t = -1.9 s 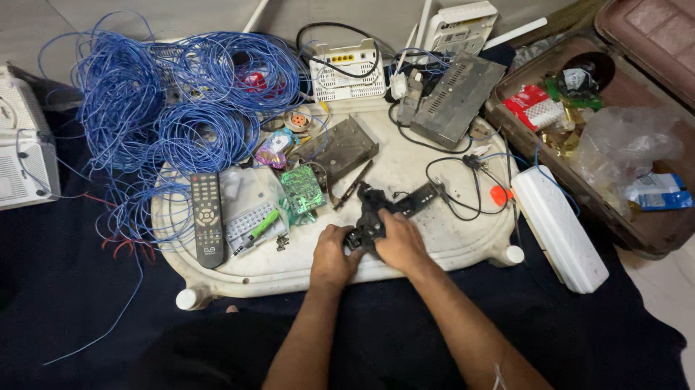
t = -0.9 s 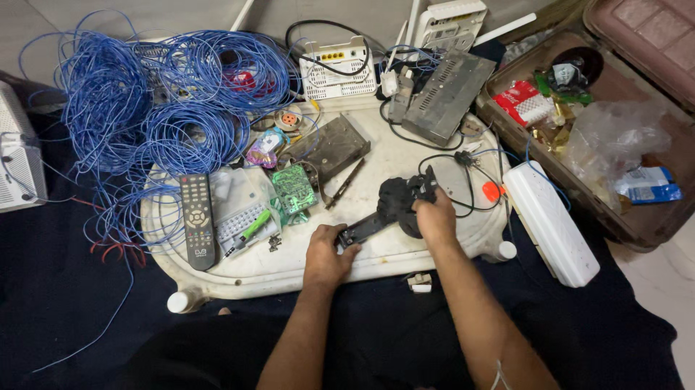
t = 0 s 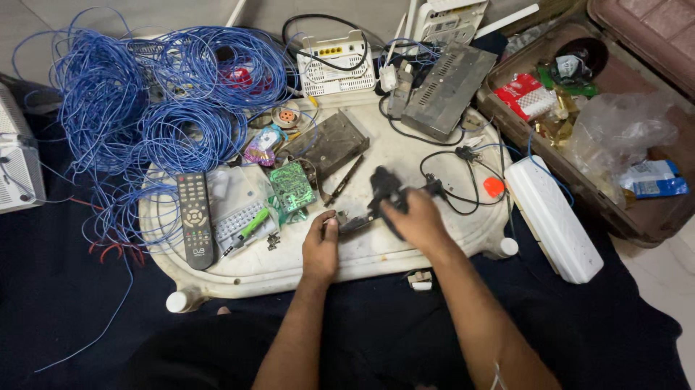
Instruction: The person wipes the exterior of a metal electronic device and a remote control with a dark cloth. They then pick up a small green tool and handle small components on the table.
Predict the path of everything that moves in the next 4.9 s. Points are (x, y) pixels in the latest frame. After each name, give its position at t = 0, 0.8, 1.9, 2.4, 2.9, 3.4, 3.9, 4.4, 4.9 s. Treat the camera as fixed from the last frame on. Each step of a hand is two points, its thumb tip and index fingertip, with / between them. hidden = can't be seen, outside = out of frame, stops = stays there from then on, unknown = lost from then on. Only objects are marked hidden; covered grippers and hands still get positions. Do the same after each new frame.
dark cloth: (388, 196) (366, 203) (353, 210) (375, 197) (351, 206) (353, 213) (413, 177) (543, 144) (498, 161)
left hand: (334, 220)/(334, 211) (333, 218)/(332, 216) (340, 236)/(338, 214) (342, 229)/(332, 208) (337, 239)/(340, 221) (334, 239)/(337, 216) (356, 245)/(349, 225) (348, 244)/(339, 222) (334, 246)/(333, 214)
right hand: (385, 203)/(393, 197) (348, 232)/(375, 200) (355, 231)/(348, 214) (372, 200)/(368, 187) (367, 226)/(347, 209) (360, 231)/(346, 211) (409, 179)/(414, 164) (518, 142)/(542, 133) (363, 202)/(363, 195)

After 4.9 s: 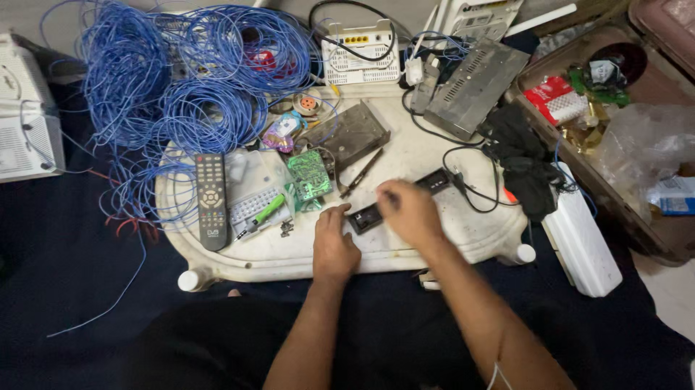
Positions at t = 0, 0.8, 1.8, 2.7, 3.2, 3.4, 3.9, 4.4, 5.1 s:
green screwdriver: (264, 213) (271, 211) (347, 200) (287, 174) (298, 169) (283, 177) (281, 175) (287, 175) (281, 178)
clear screwdriver bit case: (258, 199) (258, 199) (258, 199) (246, 192) (256, 192) (256, 191) (258, 194) (262, 195) (264, 196)
left hand: (347, 238)/(348, 207) (271, 212)/(254, 203) (312, 217)/(318, 206) (250, 202)/(249, 202) (252, 204)/(249, 204) (247, 201)/(241, 202) (251, 212)/(244, 203) (257, 205)/(253, 204) (258, 202)/(262, 189)
right hand: (380, 196)/(380, 189) (345, 227)/(340, 219) (333, 216)/(327, 209) (274, 185)/(272, 182) (284, 181)/(284, 174) (276, 196)/(274, 190) (276, 191)/(274, 183) stops

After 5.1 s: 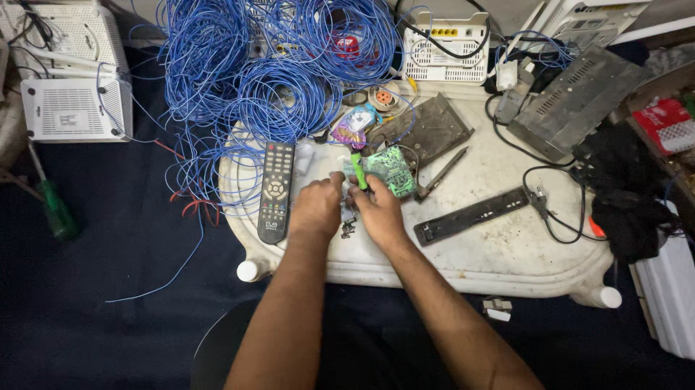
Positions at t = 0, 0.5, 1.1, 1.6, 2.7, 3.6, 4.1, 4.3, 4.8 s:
green screwdriver: (359, 175) (360, 176) (327, 188) (346, 177) (337, 187) (394, 177) (498, 191) (536, 194) (562, 182)
black remote control: (275, 193) (275, 193) (273, 185) (280, 192) (305, 195) (355, 149) (457, 148) (500, 157) (500, 145)
clear screwdriver bit case: (340, 192) (335, 192) (310, 202) (327, 198) (332, 199) (334, 188) stops
left hand: (331, 197)/(337, 183) (321, 195)/(320, 168) (284, 212)/(260, 187) (274, 210)/(251, 180) (299, 204)/(287, 186) (346, 156)/(354, 143) (453, 200)/(449, 177) (468, 207)/(466, 189) (467, 212)/(466, 194)
right hand: (354, 190)/(351, 181) (355, 191)/(352, 182) (323, 203)/(330, 195) (343, 192)/(350, 179) (330, 199)/(336, 191) (378, 182)/(381, 195) (479, 190)/(469, 196) (516, 188)/(507, 199) (550, 183)/(539, 181)

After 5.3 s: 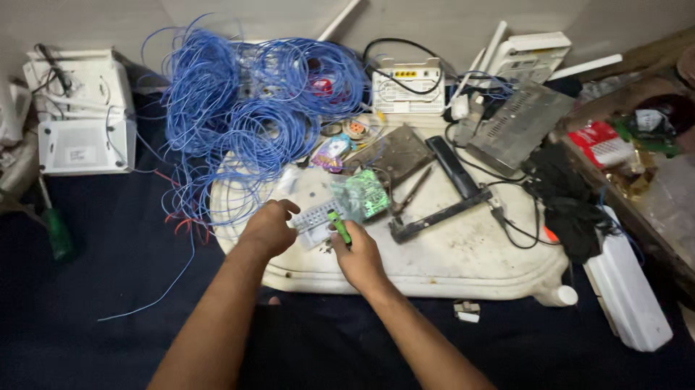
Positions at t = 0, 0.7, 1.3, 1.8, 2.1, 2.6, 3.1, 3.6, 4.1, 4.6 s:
green screwdriver: (341, 230) (314, 223) (301, 226) (315, 220) (314, 221) (338, 206) (334, 208) (291, 224) (299, 221) hidden
clear screwdriver bit case: (315, 211) (307, 218) (310, 210) (302, 214) (302, 213) (302, 216) (297, 211) stops
left hand: (289, 232)/(293, 212) (283, 233)/(287, 226) (286, 225)/(284, 226) (288, 228)/(287, 228) (288, 230)/(292, 225) (289, 233)/(299, 226) (301, 201)/(306, 194) (294, 199)/(297, 201) (299, 210)/(302, 217) (302, 210)/(306, 218)
right hand: (333, 235)/(334, 228) (305, 227)/(310, 219) (297, 229)/(297, 222) (306, 225)/(311, 220) (304, 226)/(309, 219) (328, 207)/(321, 216) (324, 208)/(324, 198) (313, 221)/(308, 215) (300, 232)/(298, 226) (321, 218)/(321, 212)

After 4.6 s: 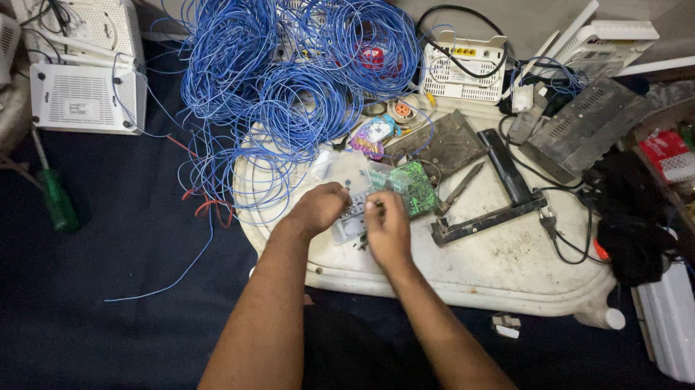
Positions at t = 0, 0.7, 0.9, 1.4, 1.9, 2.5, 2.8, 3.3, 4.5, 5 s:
green screwdriver: hidden hidden hidden hidden hidden hidden (346, 227) (347, 234) (362, 255) (362, 253)
green circuit board: (413, 188) (413, 188) (413, 188) (413, 188) (413, 188) (413, 188) (415, 190) (460, 230) (484, 169) (568, 193)
dusty metal device chassis: (439, 145) (439, 145) (439, 145) (439, 145) (439, 145) (439, 145) (439, 145) (446, 177) (444, 195) (454, 191)
left hand: (346, 193)/(346, 201) (356, 200)/(351, 214) (352, 201)/(354, 212) (340, 196)/(340, 200) (337, 207)/(329, 202) (338, 204)/(329, 200) (398, 229)/(407, 196) (393, 232)/(396, 215) (410, 260)/(422, 243) (415, 236)/(406, 220)
right hand: (369, 206)/(370, 199) (379, 201)/(373, 199) (375, 204)/(371, 203) (373, 206)/(372, 203) (347, 217)/(349, 208) (360, 221)/(363, 205) (415, 229)/(423, 201) (483, 234)/(471, 231) (440, 159)/(453, 149) (431, 215)/(453, 208)

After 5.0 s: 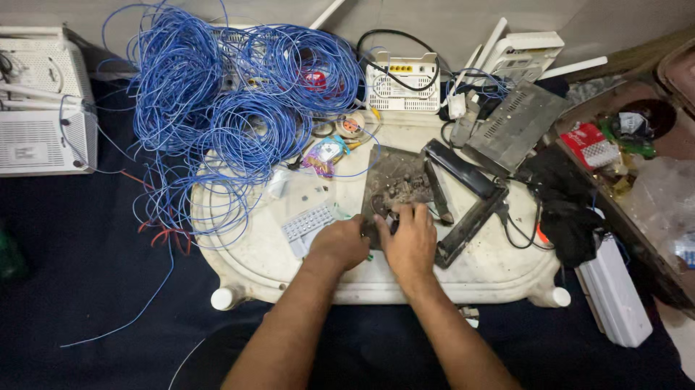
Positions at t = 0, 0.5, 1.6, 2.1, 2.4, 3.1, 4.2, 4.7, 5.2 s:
green screwdriver: (322, 264) (323, 262) (354, 230) hidden hidden hidden hidden (293, 242) hidden
clear screwdriver bit case: (309, 219) (309, 219) (309, 219) (309, 219) (309, 219) (303, 195) (306, 192) (311, 187) (298, 198)
clear and green plastic wrapper: (350, 217) (350, 217) (350, 217) (350, 217) (348, 229) (342, 204) (347, 196) (353, 135) (324, 120)
dusty metal device chassis: (397, 195) (395, 196) (393, 196) (412, 200) (422, 199) stops
left hand: (367, 241)/(360, 227) (363, 253)/(362, 252) (366, 238)/(362, 234) (335, 215)/(336, 220) (313, 207)/(313, 206) (333, 210)/(317, 201) (336, 207)/(324, 205) (328, 204)/(319, 198) (336, 207)/(328, 205)
right hand: (378, 219)/(396, 210) (389, 211)/(390, 200) (385, 199)/(397, 180) (428, 213)/(429, 176) (345, 235)/(356, 209) (370, 213)/(369, 199) (370, 198)/(370, 188) (381, 150)/(383, 139) (355, 148)/(354, 133)

